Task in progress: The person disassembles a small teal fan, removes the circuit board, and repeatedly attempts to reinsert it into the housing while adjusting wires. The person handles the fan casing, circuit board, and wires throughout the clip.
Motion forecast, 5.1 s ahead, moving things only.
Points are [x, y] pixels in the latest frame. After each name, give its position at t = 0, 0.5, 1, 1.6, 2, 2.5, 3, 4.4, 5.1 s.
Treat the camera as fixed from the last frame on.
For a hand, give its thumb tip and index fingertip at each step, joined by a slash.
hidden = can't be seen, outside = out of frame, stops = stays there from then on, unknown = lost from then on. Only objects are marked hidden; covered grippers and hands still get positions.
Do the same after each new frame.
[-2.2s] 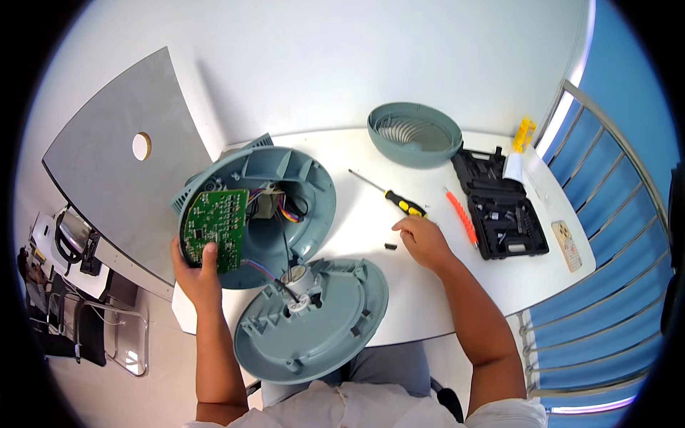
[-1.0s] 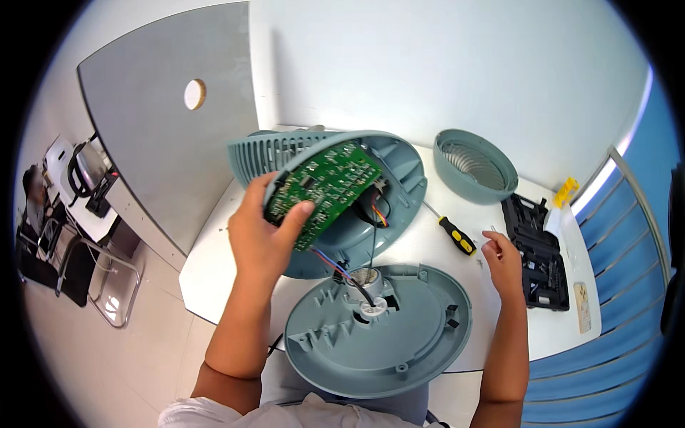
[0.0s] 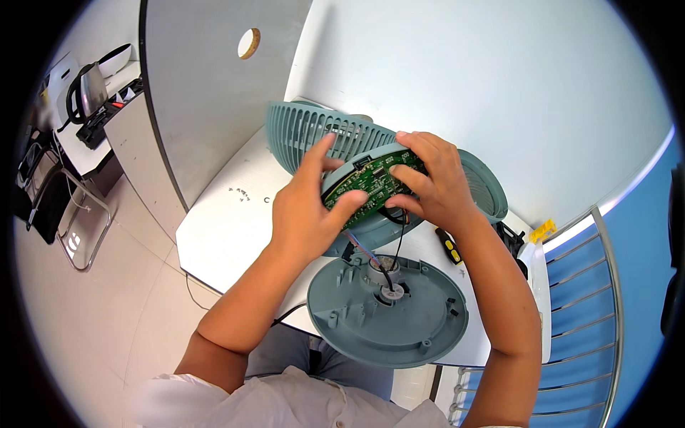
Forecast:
teal fan body: [351, 163] [341, 163] [341, 158] [339, 156] [337, 157] [337, 160] [343, 169] [355, 175] [360, 180]
green and tan circuit board: [372, 188] [364, 186] [365, 187] [365, 187] [362, 187] [366, 185] [381, 188] [404, 207] [412, 207]
left hand: [358, 196]/[330, 151] [325, 268]/[331, 261] [338, 254]/[333, 249] [339, 250]/[333, 244] [345, 252]/[346, 242] [359, 244]/[361, 234] [314, 242]/[314, 228] [359, 241]/[359, 219] [371, 207]/[383, 199]
right hand: [388, 203]/[392, 172] [385, 199]/[393, 162] [386, 200]/[392, 160] [387, 199]/[395, 159] [386, 198]/[394, 159] [386, 198]/[395, 159] [395, 198]/[408, 158] [427, 186]/[443, 165] [430, 180]/[444, 165]

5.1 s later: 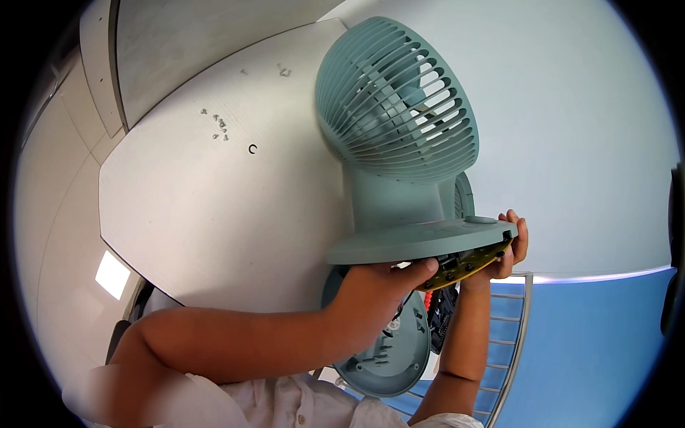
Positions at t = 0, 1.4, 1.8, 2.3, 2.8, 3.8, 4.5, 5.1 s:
teal fan body: [399, 187] [405, 189] [421, 185] [417, 162] [417, 157] [411, 162] [399, 174] [402, 179]
green and tan circuit board: [458, 269] [447, 250] [437, 223] [429, 205] [426, 200] [431, 208] [450, 242] [470, 277]
left hand: [432, 261]/[432, 243] [424, 281]/[426, 247] [408, 255]/[404, 231] [405, 236]/[403, 208] [387, 235]/[384, 209] [342, 276]/[358, 268] [414, 275]/[434, 210] [414, 298]/[453, 231]
right hand: [472, 235]/[506, 246] [442, 252]/[515, 231] [447, 244]/[501, 195] [459, 218]/[487, 184] [458, 215]/[486, 183] [455, 229]/[496, 184] [452, 245]/[515, 236] [433, 261]/[476, 261]

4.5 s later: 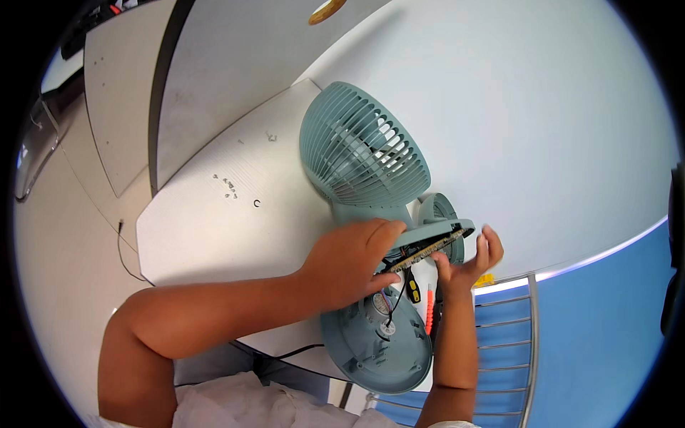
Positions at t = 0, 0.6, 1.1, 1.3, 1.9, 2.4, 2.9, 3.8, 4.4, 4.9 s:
teal fan body: [371, 205] [376, 209] [380, 214] [378, 215] [388, 212] [390, 215] [392, 206] [393, 200] [383, 207] [383, 207]
green and tan circuit board: [424, 251] [448, 276] [464, 283] [455, 284] [417, 259] [423, 254] [422, 246] [421, 245] [412, 249] [412, 249]
left hand: [395, 280]/[399, 226] [400, 300]/[418, 239] [405, 303]/[424, 245] [404, 303]/[426, 240] [393, 280]/[418, 230] [385, 278]/[410, 230] [363, 277]/[366, 214] [373, 266]/[369, 207] [324, 317]/[345, 314] [336, 256]/[353, 242]
right hand: [427, 254]/[477, 233] [416, 272]/[452, 263] [424, 268]/[447, 261] [424, 264]/[443, 259] [399, 269]/[430, 256] [395, 274]/[424, 256] [422, 254]/[458, 228] [411, 334]/[441, 295] [394, 364]/[421, 343] [391, 362]/[414, 346]

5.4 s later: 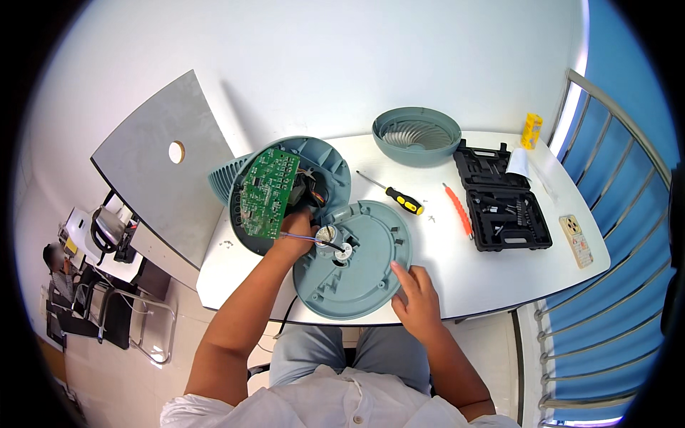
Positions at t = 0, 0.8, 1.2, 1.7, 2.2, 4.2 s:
green and tan circuit board: [268, 193] [268, 193] [268, 193] [270, 200] [278, 210] [318, 204]
round teal base plate: [352, 260] [308, 253] [257, 244] [258, 223] [251, 226] [272, 223]
small black plastic piece: hidden [245, 273] [272, 284] [280, 248] [290, 252] [230, 239]
left hand: [315, 229]/[309, 219] [252, 280]/[248, 277] [286, 294]/[277, 294] [294, 260]/[279, 253] [301, 268]/[287, 261] [249, 248]/[246, 239]
right hand: [396, 297]/[395, 265] [358, 269]/[358, 242] [300, 251]/[295, 213] [274, 172]/[263, 161] [281, 185]/[275, 184] [340, 215]/[329, 183]

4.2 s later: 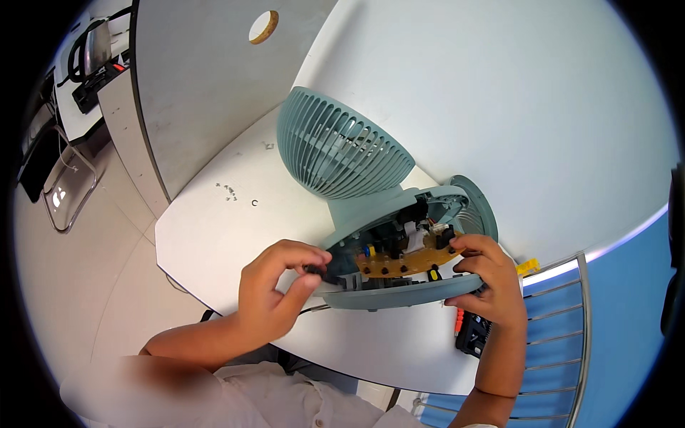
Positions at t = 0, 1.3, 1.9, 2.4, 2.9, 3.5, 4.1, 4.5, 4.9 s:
green and tan circuit board: [407, 260] [416, 267] [418, 268] [413, 266] [407, 244] [407, 242] stops
round teal base plate: [400, 293] [409, 305] [409, 306] [404, 302] [400, 290] [399, 288] [378, 334] [378, 334] [367, 353]
left hand: [318, 280]/[319, 265] [373, 259]/[376, 253] [372, 268]/[374, 258] [352, 265]/[370, 262] [351, 273]/[361, 244] [363, 253]/[351, 249] [363, 261]/[343, 258] [363, 261]/[348, 257] [364, 253]/[348, 251]
right hand: [443, 306]/[458, 273] [445, 312]/[463, 281] [443, 312]/[462, 281] [443, 311]/[459, 278] [438, 301]/[449, 250] [437, 301]/[442, 244] [446, 233]/[462, 203] [442, 240]/[472, 221] [429, 355]/[465, 334]

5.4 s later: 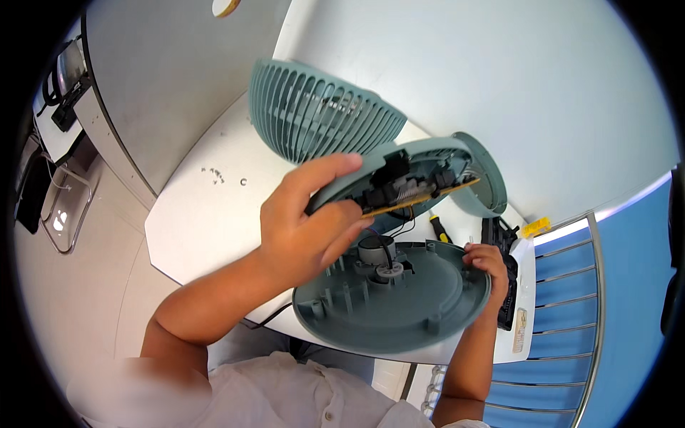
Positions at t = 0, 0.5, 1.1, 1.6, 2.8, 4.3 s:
green and tan circuit board: [415, 197] [419, 221] [411, 228] [406, 217] [406, 215] [395, 205]
round teal base plate: [391, 297] [404, 274] [399, 281] [395, 277] [400, 277] [391, 269]
left hand: [358, 215]/[349, 210] [352, 238]/[348, 231] [343, 241]/[335, 241] [341, 237]/[325, 239] [351, 247]/[329, 236] [346, 222]/[347, 160]
right hand: [459, 275]/[473, 263] [465, 224]/[486, 200] [451, 259]/[478, 199] [496, 237]/[465, 208] [451, 194]/[459, 175] [441, 182]/[449, 166]

